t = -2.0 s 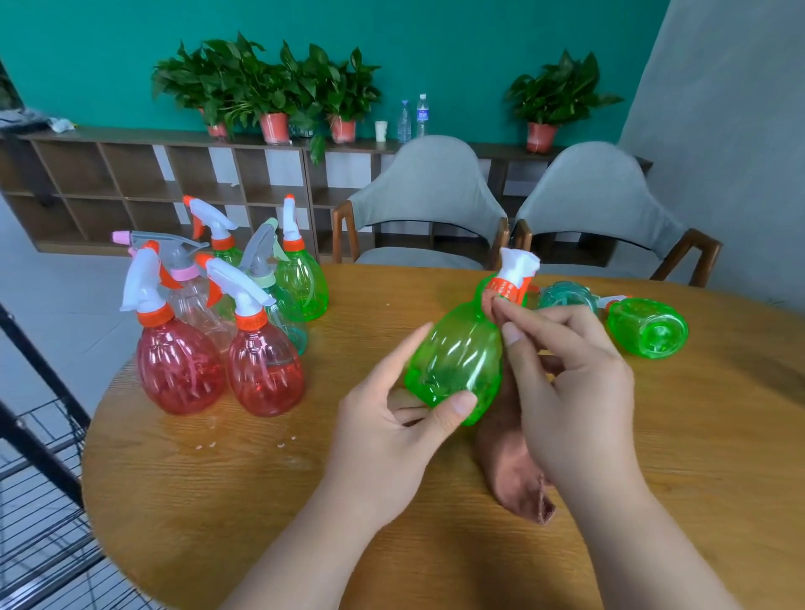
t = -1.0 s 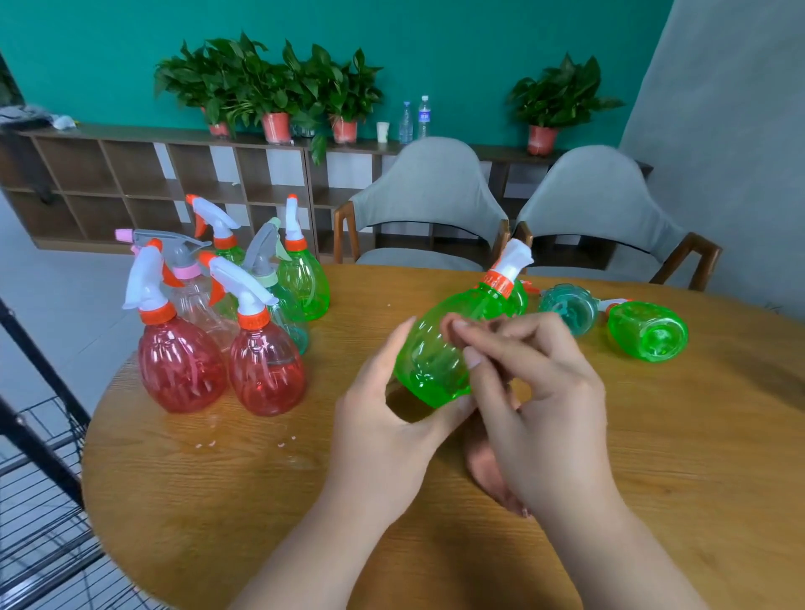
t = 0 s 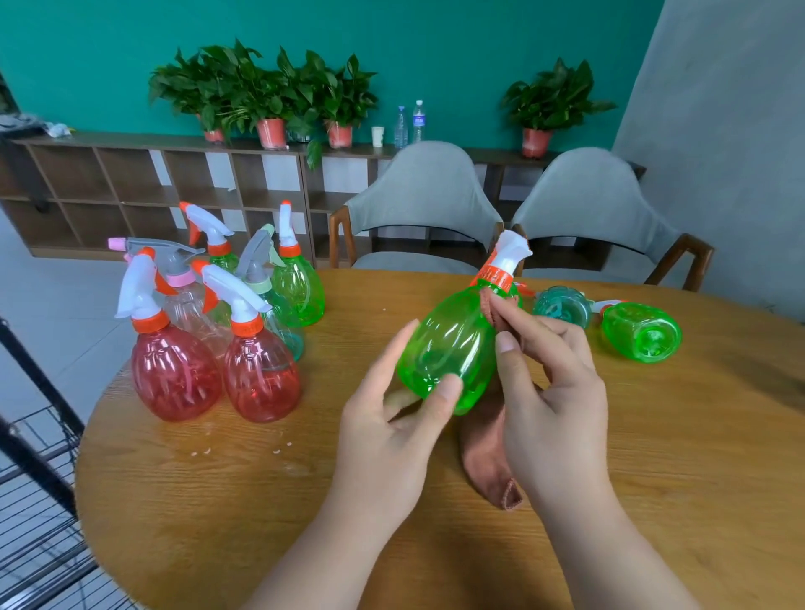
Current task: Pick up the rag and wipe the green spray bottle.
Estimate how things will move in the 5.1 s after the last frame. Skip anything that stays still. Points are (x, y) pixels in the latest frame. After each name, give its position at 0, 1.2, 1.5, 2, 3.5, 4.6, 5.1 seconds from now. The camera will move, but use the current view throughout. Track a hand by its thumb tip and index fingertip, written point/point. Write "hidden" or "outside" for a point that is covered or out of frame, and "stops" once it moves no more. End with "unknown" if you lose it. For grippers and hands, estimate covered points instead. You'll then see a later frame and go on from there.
green spray bottle with white and orange trigger: (455, 342) (437, 332) (458, 352) (452, 352) (421, 319) (442, 347) (416, 326)
brown rag: (488, 434) (462, 426) (483, 445) (473, 445) (465, 334) (492, 313) (444, 353)
left hand: (457, 390)/(422, 325) (455, 400)/(417, 328) (475, 408)/(416, 323) (474, 407)/(410, 322) (433, 377)/(400, 312) (468, 405)/(414, 321) (432, 394)/(401, 319)
right hand: (500, 340)/(493, 301) (478, 364)/(462, 323) (509, 339)/(492, 303) (496, 348)/(475, 313) (451, 375)/(456, 324) (466, 354)/(474, 308) (421, 399)/(417, 346)

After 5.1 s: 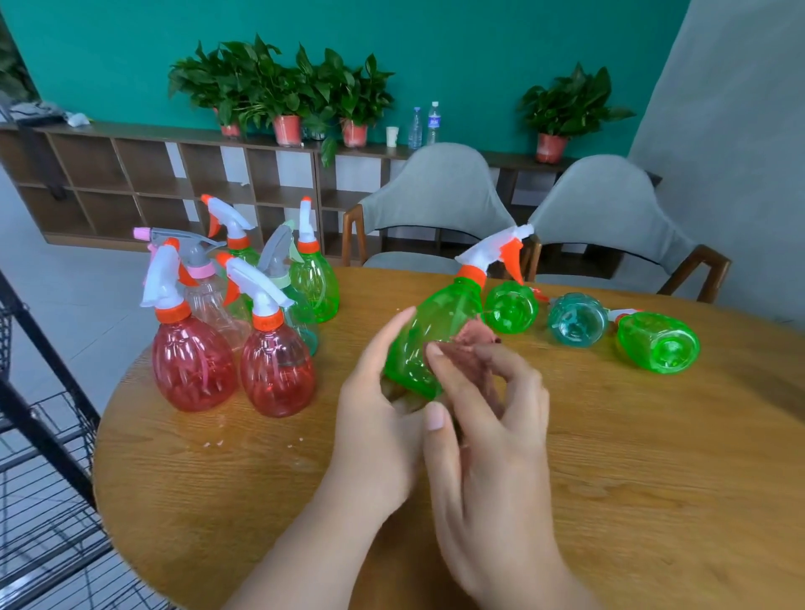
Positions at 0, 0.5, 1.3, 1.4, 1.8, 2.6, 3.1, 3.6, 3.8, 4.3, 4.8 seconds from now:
green spray bottle with white and orange trigger: (438, 327) (437, 326) (449, 347) (467, 360) (460, 363) (487, 359) (453, 362) (455, 360) (452, 358) (434, 354) (436, 361)
brown rag: (469, 355) (463, 356) (487, 334) (479, 465) (488, 329) hidden hidden (476, 467) (475, 457) (437, 359) (445, 355)
left hand: (451, 396)/(423, 320) (446, 378)/(409, 316) (460, 388)/(427, 316) (478, 414)/(449, 326) (444, 408)/(444, 326) (490, 397)/(456, 323) (447, 400)/(428, 321) (493, 394)/(427, 313) (493, 394)/(430, 313) (453, 372)/(421, 308) (462, 374)/(447, 314)
right hand: (445, 400)/(441, 347) (434, 403)/(431, 350) (468, 375)/(460, 324) (497, 355)/(487, 311) (437, 405)/(466, 326) (448, 406)/(508, 313) (448, 392)/(455, 322) (500, 368)/(500, 314) (515, 360)/(497, 305) (463, 370)/(448, 335) (482, 372)/(467, 306)

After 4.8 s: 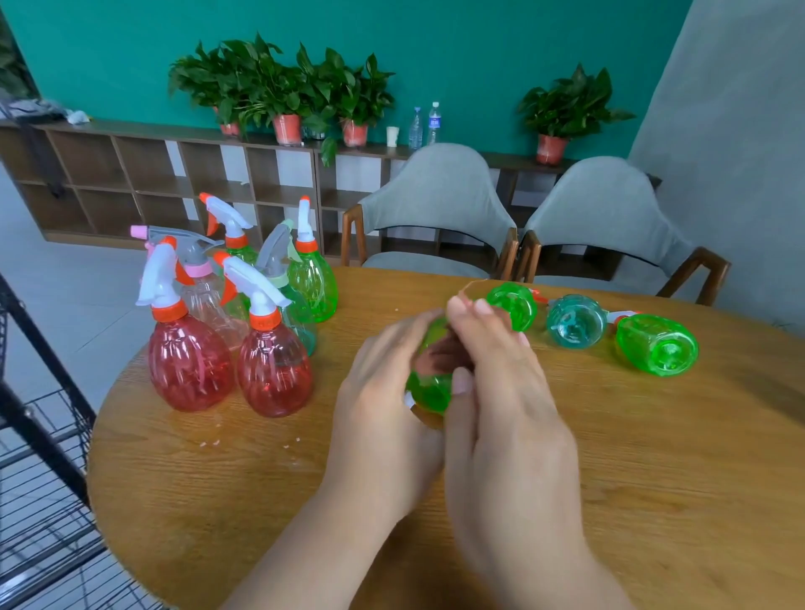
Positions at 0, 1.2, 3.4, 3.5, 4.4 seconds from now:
green spray bottle with white and orange trigger: (434, 362) (442, 369) hidden (503, 340) (526, 344)
brown rag: (443, 356) (492, 397) hidden (481, 449) (460, 456)
left hand: (459, 376)/(445, 315) (479, 399)/(443, 314) unknown
right hand: (479, 374)/(465, 307) (478, 356)/(471, 329) unknown

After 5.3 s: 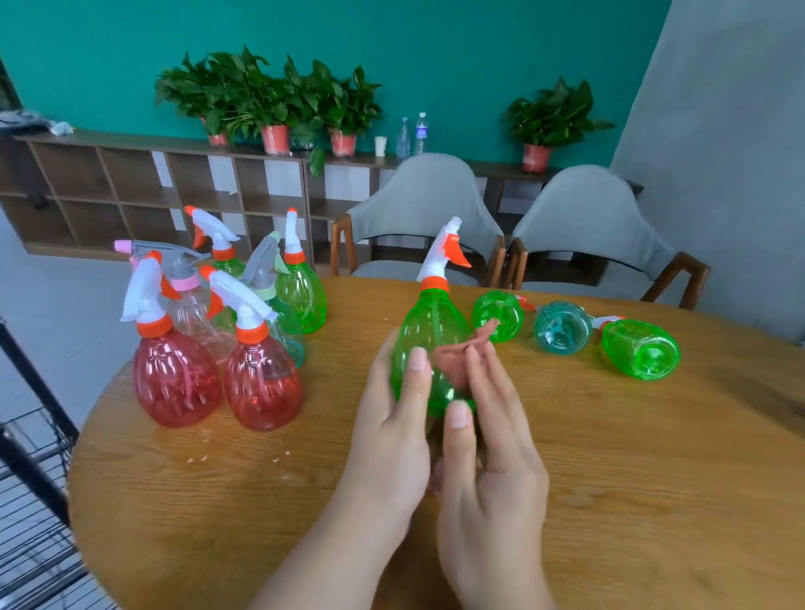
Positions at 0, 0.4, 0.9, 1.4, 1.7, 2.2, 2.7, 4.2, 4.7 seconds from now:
green spray bottle with white and orange trigger: (431, 337) (438, 357) (407, 339) (431, 352) (443, 345) (408, 344) (429, 393) (458, 422) (464, 422)
brown rag: (455, 365) (450, 454) (435, 341) (443, 466) (440, 463) (464, 417) (445, 361) (491, 365) (501, 366)
left hand: (419, 355)/(418, 321) (439, 377)/(424, 333) (427, 361)/(432, 334) (389, 356)/(463, 356) (393, 349)/(442, 338) (431, 346)/(432, 336) (466, 428)/(443, 368) (486, 465)/(465, 394) (489, 460)/(473, 395)
right hand: (461, 404)/(475, 351) (482, 350)/(471, 303) (430, 400)/(441, 328) (445, 369)/(464, 304) (420, 400)/(476, 317) (411, 419)/(456, 336) (461, 362)/(429, 328) (479, 354)/(491, 327) (496, 352)/(504, 335)

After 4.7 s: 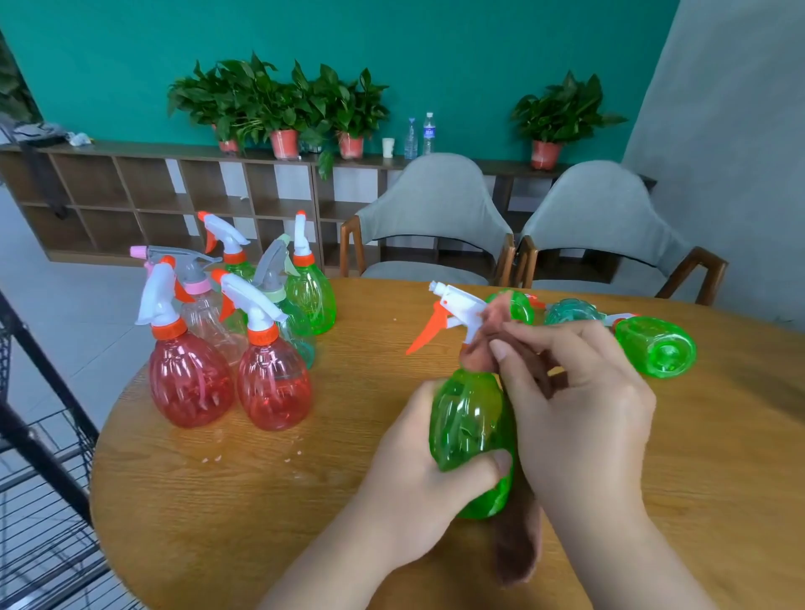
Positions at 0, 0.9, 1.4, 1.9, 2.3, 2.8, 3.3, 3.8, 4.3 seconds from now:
green spray bottle with white and orange trigger: (473, 421) (492, 440) (493, 438) (485, 436) (476, 434) (489, 441) (486, 436) (489, 436) (483, 432)
brown rag: (509, 365) (523, 348) (516, 346) (503, 354) (493, 352) (515, 347) (530, 421) (547, 445) (537, 409)
left hand: (499, 460)/(482, 394) (532, 491)/(497, 413) (541, 499)/(503, 412) (533, 495)/(500, 412) (522, 486)/(494, 405) (525, 502)/(492, 405) (521, 487)/(478, 385) (522, 492)/(494, 409) (514, 469)/(491, 409)
right hand: (504, 351)/(512, 334) (528, 334)/(537, 320) (515, 340)/(523, 325) (501, 346)/(502, 330) (488, 348)/(493, 334) (528, 329)/(532, 316) (529, 325)/(541, 298) (540, 327)/(542, 311) (550, 323)/(534, 322)

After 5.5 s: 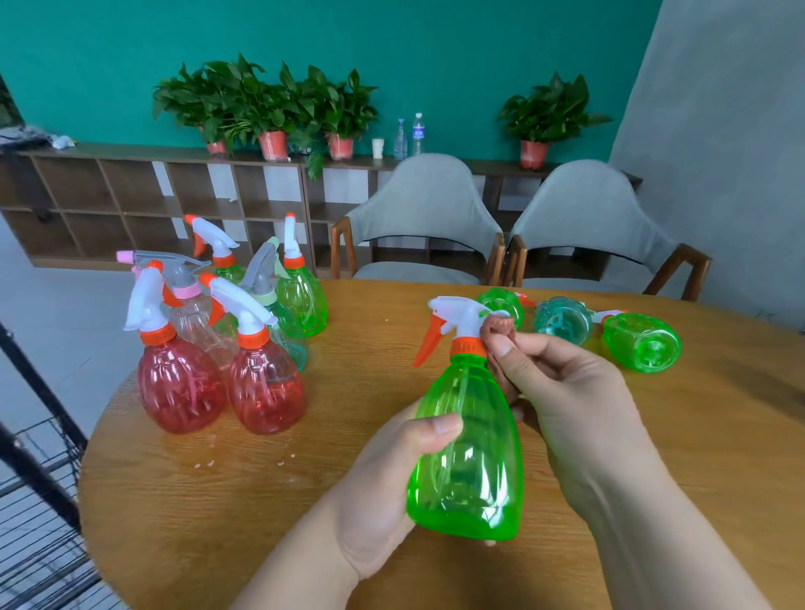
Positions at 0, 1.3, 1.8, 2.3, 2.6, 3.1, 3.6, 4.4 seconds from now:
green spray bottle with white and orange trigger: (467, 434) (459, 395) (445, 409) (477, 434) (452, 424) (433, 387) (433, 410) (441, 412)
brown rag: (503, 365) (518, 436) (497, 443) (498, 347) (468, 363) (494, 449) (483, 431) (478, 418)
left hand: (468, 415)/(502, 416) (443, 393)/(465, 366) (479, 440)/(462, 378) (490, 477)/(484, 401) (476, 440)/(469, 387) (445, 398)/(445, 355) (464, 434)/(438, 379) (486, 451)/(440, 357)
right hand: (498, 346)/(488, 351) (494, 349)/(502, 331) (467, 362)/(478, 345) (501, 334)/(516, 322) (447, 378)/(449, 351) (467, 367)/(462, 339) (474, 352)/(471, 328) (469, 352)/(458, 322)

